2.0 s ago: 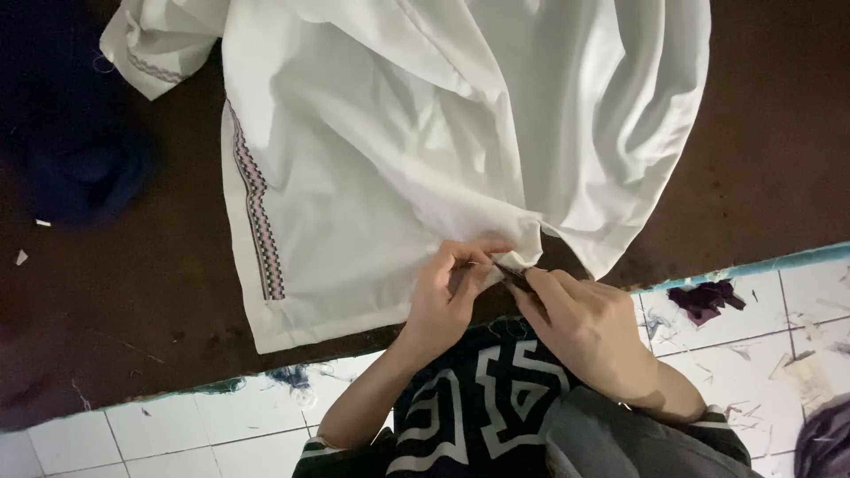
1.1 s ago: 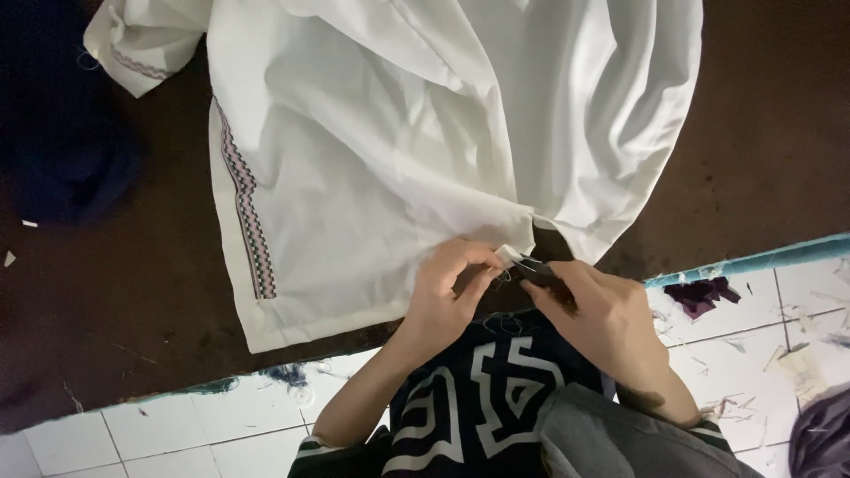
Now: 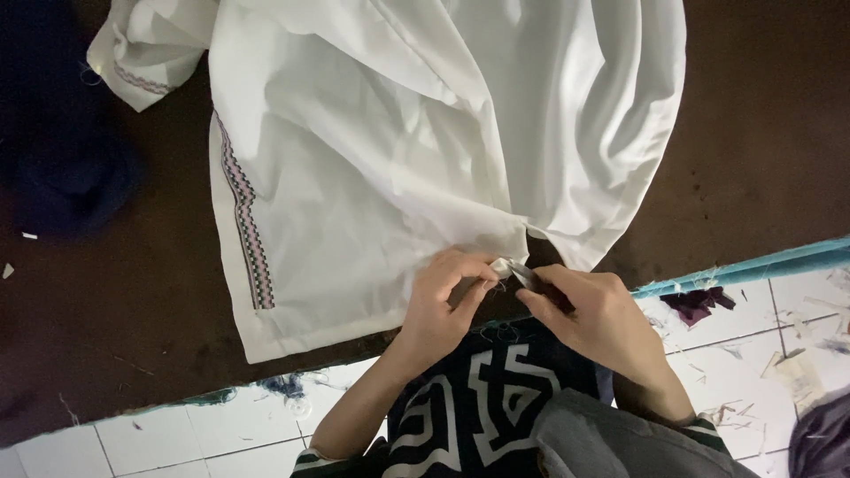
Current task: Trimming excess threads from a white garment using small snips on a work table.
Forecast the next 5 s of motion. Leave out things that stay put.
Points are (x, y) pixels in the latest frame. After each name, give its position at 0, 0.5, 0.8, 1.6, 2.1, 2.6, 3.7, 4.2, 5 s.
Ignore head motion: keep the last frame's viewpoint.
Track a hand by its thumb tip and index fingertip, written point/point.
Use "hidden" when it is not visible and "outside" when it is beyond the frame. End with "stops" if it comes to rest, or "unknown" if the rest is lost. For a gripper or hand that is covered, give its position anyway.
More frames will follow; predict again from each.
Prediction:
white garment with embroidered trim: (428, 146) (430, 144) (433, 145) (423, 157) (425, 156) (418, 145) (392, 102) (384, 64) (373, 77)
small metal thread snips: (529, 278) (564, 284) (626, 287) (643, 281) (579, 264) (599, 230) (540, 110) (508, 85) (458, 244)
left hand: (489, 273)/(494, 275) (503, 293)/(503, 292) (604, 359)/(605, 360) (375, 337)/(352, 295) (465, 286)/(466, 257) (375, 345)/(368, 315) (396, 217)/(362, 156) (448, 159)/(423, 142) (413, 143)/(404, 154)
right hand: (530, 298)/(532, 286) (552, 298)/(553, 291) (618, 299)/(626, 294) (620, 275)/(620, 256) (558, 272)/(567, 242) (629, 222)/(591, 207) (532, 121)/(538, 90) (483, 105)/(479, 92) (463, 219)/(453, 220)

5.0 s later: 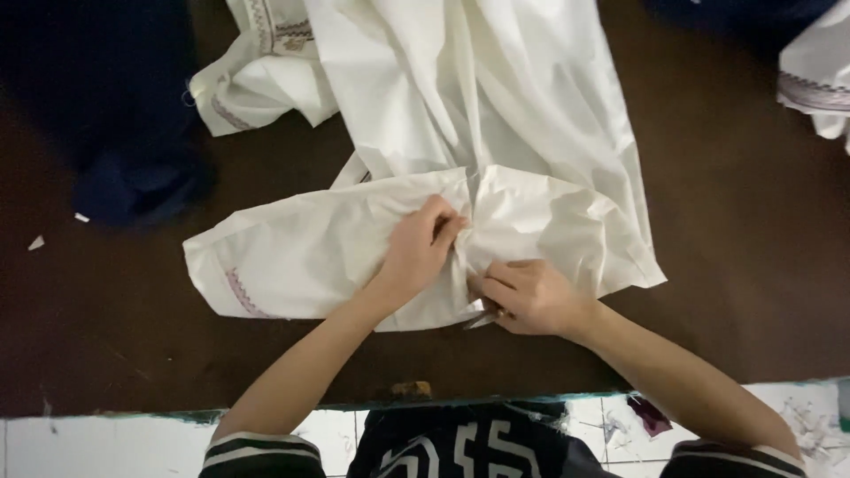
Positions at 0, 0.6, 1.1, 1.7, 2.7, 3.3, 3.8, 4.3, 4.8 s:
white garment with embroidered trim: (445, 159) (446, 156) (450, 163) (457, 172) (455, 176) (456, 172) stops
small metal thread snips: (485, 315) (482, 314) (500, 279) (493, 257) (526, 236) (495, 263) (512, 255) (530, 219) (534, 218)
left hand: (464, 219)/(452, 225) (461, 237)/(454, 238) (453, 231)/(453, 239) (465, 245)/(457, 251) (475, 242)/(466, 240) (460, 237)/(451, 244) (463, 236)/(451, 241) (464, 209)/(458, 211) (465, 165)/(467, 161)
right hand: (494, 294)/(485, 293) (478, 306)/(475, 291) (491, 294)/(492, 268) (496, 272)/(495, 260) (511, 242)/(508, 253) (496, 285)/(501, 263) (502, 269)/(503, 258) (512, 229)/(526, 230) (515, 227)/(529, 238)

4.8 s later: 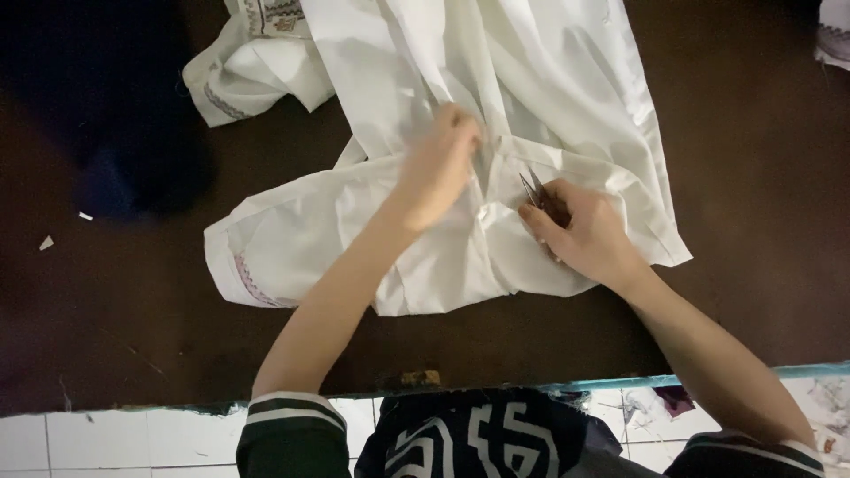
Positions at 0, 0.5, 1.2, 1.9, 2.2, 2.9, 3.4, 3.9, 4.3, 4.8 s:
small metal thread snips: (543, 199) (541, 200) (519, 202) (546, 156) (542, 162) (564, 159) (567, 153) (560, 158) (486, 188) (549, 160)
left hand: (468, 146)/(470, 141) (469, 161)/(471, 129) (485, 160)/(471, 160) (468, 147)/(474, 160) (507, 158)/(500, 155) (518, 176)/(511, 175) (485, 140)/(478, 148) (463, 139)/(458, 159) (466, 149)/(459, 162) (577, 300)/(565, 308)
right hand: (523, 209)/(538, 220) (525, 206)/(539, 216) (507, 217)/(519, 202) (527, 160)/(536, 157) (526, 165)/(537, 163) (539, 158)/(545, 157) (548, 155)/(552, 151) (542, 168)/(551, 155) (483, 202)/(495, 187) (525, 179)/(536, 168)

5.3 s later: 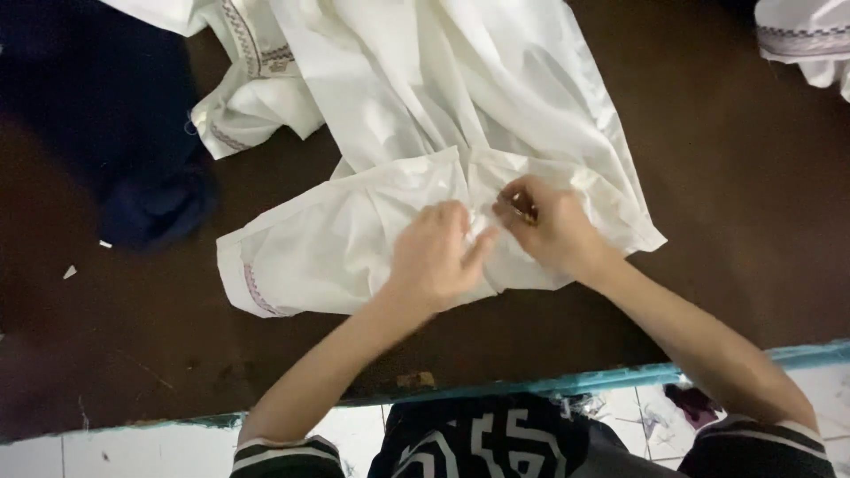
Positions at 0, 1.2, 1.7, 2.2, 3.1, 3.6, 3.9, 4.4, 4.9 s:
small metal thread snips: (522, 208) (522, 227) (515, 227) (507, 237) (511, 168) (589, 165) (659, 326) (669, 237) (698, 345)
left hand: (493, 235)/(464, 231) (474, 231)/(469, 232) (471, 223)/(478, 221) (470, 222)/(471, 223) (506, 276)/(513, 224) (504, 272)/(514, 225) (503, 273)/(510, 229) (503, 270)/(509, 228) (539, 463)/(549, 443)
right hand: (504, 219)/(508, 197) (503, 221)/(496, 225) (505, 240)/(511, 219) (505, 249)/(516, 239) (521, 178)/(502, 150) (554, 169)/(576, 178) (666, 330)/(661, 335) (684, 239)/(671, 233) (709, 351)/(686, 333)

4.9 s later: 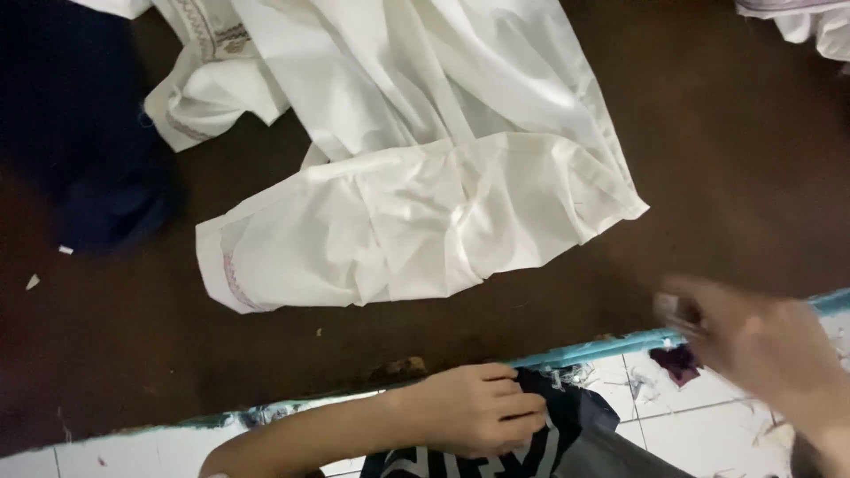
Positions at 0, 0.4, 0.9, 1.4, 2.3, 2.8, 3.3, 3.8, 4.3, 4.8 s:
white garment with embroidered trim: (412, 146) (411, 141) (336, 52) (418, 146) (412, 151) stops
small metal thread snips: (680, 313) (624, 179) (665, 185) (707, 190) (477, 302) (478, 300) (466, 291) (470, 292) (425, 220) (422, 224)
left hand: (531, 442)/(541, 422) (288, 221)/(261, 189) outside (238, 316)/(205, 295) (348, 254)/(344, 245) (421, 389)/(423, 380) (402, 222)/(400, 221) (395, 216)/(391, 217) stops
right hand: (690, 318)/(668, 303) (604, 192)/(616, 204) outside/(791, 6) (672, 188)/(672, 174) (481, 311)/(470, 284) (473, 316)/(464, 284) (470, 304)/(463, 275) (471, 303)/(459, 275) (428, 234)/(432, 222) (423, 237)/(436, 228)

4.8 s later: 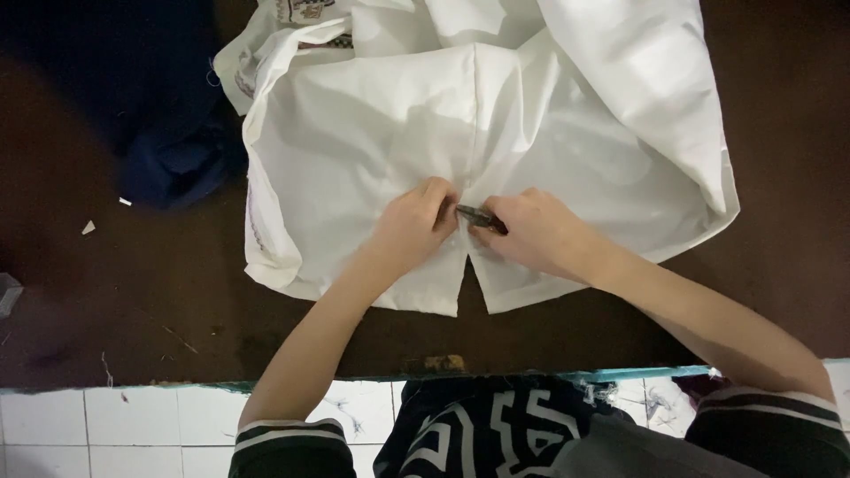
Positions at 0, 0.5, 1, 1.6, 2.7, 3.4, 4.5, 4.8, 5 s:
small metal thread snips: (481, 218) (480, 218) (479, 216) (479, 221) (506, 176) (480, 218) (482, 220) (516, 218) (501, 217)
left hand: (456, 207)/(448, 203) (459, 207)/(449, 205) (458, 210)/(450, 204) (448, 203)/(455, 199) (452, 200)/(451, 199) (445, 196)/(445, 201) (447, 205)/(447, 212) (433, 231)/(435, 234) (435, 241)/(439, 245)
right hand: (481, 232)/(494, 224) (476, 228)/(486, 219) (475, 227)/(485, 220) (478, 236)/(486, 223) (488, 189)/(491, 190) (476, 236)/(485, 218) (479, 233)/(490, 233) (510, 238)/(517, 222) (497, 236)/(502, 213)

